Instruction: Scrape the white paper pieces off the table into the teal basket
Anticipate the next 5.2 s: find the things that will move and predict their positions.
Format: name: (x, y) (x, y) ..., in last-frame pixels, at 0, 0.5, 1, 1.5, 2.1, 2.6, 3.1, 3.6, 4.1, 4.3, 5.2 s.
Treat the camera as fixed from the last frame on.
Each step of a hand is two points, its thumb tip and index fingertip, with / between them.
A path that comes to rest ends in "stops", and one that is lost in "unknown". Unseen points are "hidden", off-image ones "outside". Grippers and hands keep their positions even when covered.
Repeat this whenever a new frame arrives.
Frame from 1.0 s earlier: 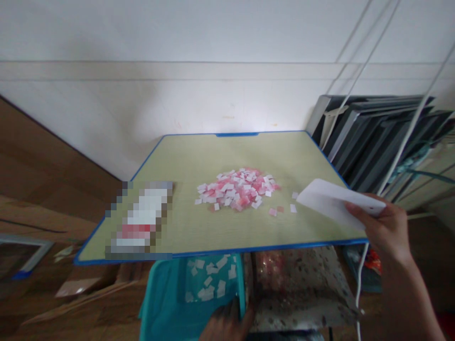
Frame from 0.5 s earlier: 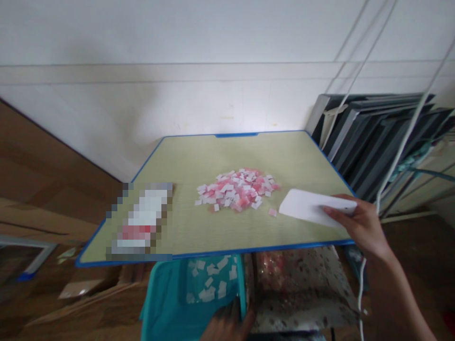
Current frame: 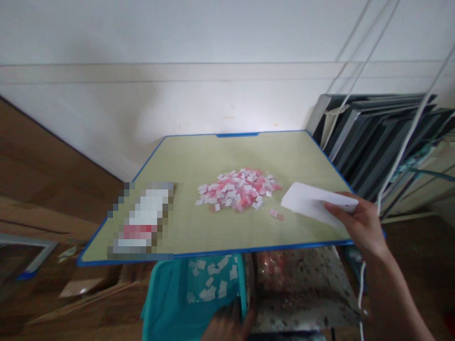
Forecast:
white plastic scraper: (318, 203) (311, 205) (308, 220) (313, 211) (313, 211) (311, 210) (315, 211) (319, 208) (326, 200) (310, 201) (299, 208)
right hand: (327, 209)/(326, 203) (318, 210)/(318, 206) (319, 221)/(317, 217) (322, 216)/(321, 211) (322, 214)/(321, 211) (320, 213)/(318, 210) (324, 216)/(322, 211) (328, 213)/(327, 207) (333, 207)/(334, 199) (319, 206)/(318, 201) (310, 209)/(312, 206)

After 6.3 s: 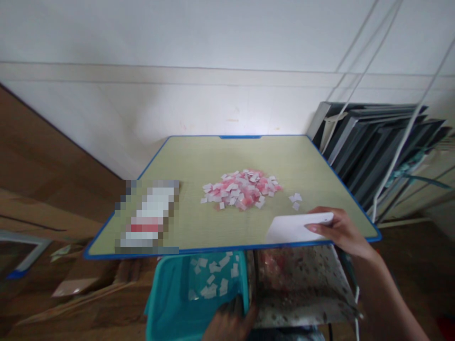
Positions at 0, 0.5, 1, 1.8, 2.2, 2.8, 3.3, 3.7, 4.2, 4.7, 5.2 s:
white plastic scraper: (299, 228) (300, 222) (310, 228) (315, 233) (314, 235) (323, 242) (309, 207) (301, 200) (310, 208) stops
right hand: (308, 228)/(307, 228) (309, 221)/(309, 220) (320, 227)/(320, 225) (326, 236)/(320, 235) (326, 235)/(321, 235) (332, 246)/(322, 245) (318, 215)/(315, 210) (307, 203)/(304, 200) (319, 213)/(316, 208) stops

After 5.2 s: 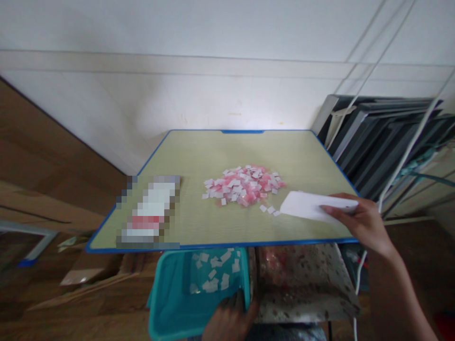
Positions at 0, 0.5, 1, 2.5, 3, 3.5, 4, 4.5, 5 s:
white plastic scraper: (317, 207) (310, 202) (326, 202) (326, 205) (300, 199) (294, 198) (316, 208) (317, 202) (297, 203)
right hand: (325, 209)/(324, 204) (319, 206)/(319, 202) (334, 206)/(335, 198) (335, 210)/(336, 201) (310, 202)/(308, 198) (303, 200)/(300, 198) (327, 214)/(325, 210) (325, 207)/(324, 202) (308, 204)/(306, 202)

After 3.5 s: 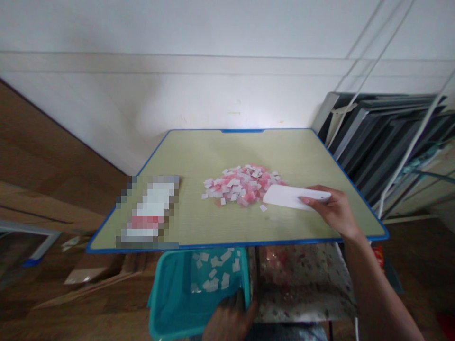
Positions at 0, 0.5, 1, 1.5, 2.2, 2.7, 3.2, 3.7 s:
white plastic scraper: (294, 197) (316, 207) (318, 201) (297, 202) (300, 219) (318, 231) (318, 207) (302, 189)
right hand: (303, 199)/(300, 197) (327, 214)/(325, 209) (325, 206)/(324, 201) (308, 203)/(306, 201) (309, 218)/(309, 215) (328, 232)/(327, 233) (329, 213)/(327, 207) (311, 192)/(309, 189)

